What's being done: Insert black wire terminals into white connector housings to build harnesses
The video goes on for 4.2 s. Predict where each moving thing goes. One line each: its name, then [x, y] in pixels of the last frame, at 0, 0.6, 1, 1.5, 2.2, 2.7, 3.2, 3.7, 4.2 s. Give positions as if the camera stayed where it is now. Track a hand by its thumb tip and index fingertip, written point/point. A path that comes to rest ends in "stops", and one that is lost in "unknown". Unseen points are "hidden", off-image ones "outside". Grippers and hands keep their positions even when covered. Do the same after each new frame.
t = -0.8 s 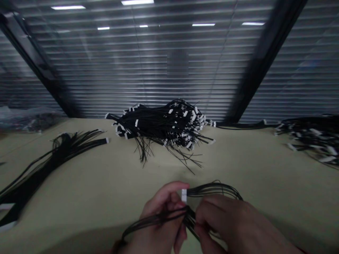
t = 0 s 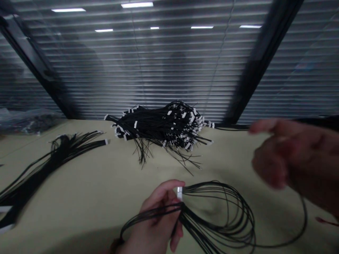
black wire harness with white connector: [183, 206] [187, 215] [188, 215] [187, 210] [180, 202] [179, 200] [182, 206] stops
left hand: [183, 197]/[183, 191] [187, 205]/[187, 196] [187, 208]/[189, 199] [188, 202]/[188, 198] [180, 196]/[178, 186] [179, 194]/[177, 185] [183, 199]/[181, 192] stops
right hand: [239, 165]/[229, 174] [202, 205]/[207, 217] [206, 211]/[203, 223] [210, 203]/[206, 214] [195, 216]/[197, 234] [244, 214]/[241, 235] unknown

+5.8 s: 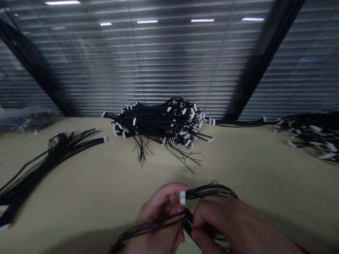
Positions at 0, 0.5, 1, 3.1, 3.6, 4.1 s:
black wire harness with white connector: [186, 212] [185, 208] [184, 208] [186, 200] [189, 203] [195, 193]
left hand: [185, 201]/[185, 194] [187, 201]/[186, 193] [185, 202]/[184, 191] [185, 193]/[186, 183] [190, 199]/[189, 182] [196, 190]/[195, 175]

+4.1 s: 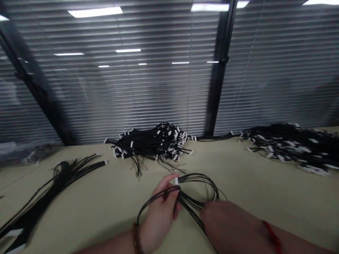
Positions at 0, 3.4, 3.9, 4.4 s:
black wire harness with white connector: [180, 191] hidden [175, 192] [178, 200]

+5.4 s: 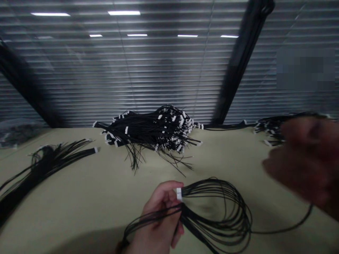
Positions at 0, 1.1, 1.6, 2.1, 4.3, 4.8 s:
black wire harness with white connector: [183, 206] [191, 228] [182, 201] [184, 208] [189, 222] [185, 207]
left hand: [183, 198]/[180, 191] [189, 215]/[193, 207] [183, 194]/[181, 185] [182, 199]/[181, 189] [186, 211]/[188, 201] [185, 200]/[183, 191]

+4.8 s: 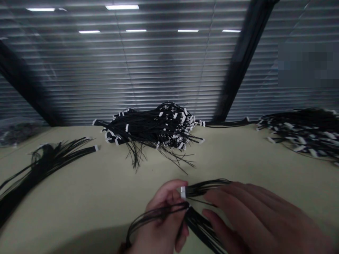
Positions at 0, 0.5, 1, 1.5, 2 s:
black wire harness with white connector: [189, 206] [185, 203] [187, 205] [186, 202] [190, 214]
left hand: [188, 198]/[186, 189] [185, 195]/[182, 187] [187, 198]/[185, 190] [185, 193]/[183, 185] [189, 207]/[188, 197]
right hand: [220, 210]/[207, 207] [204, 222]/[200, 233] [208, 222]/[196, 228] unknown

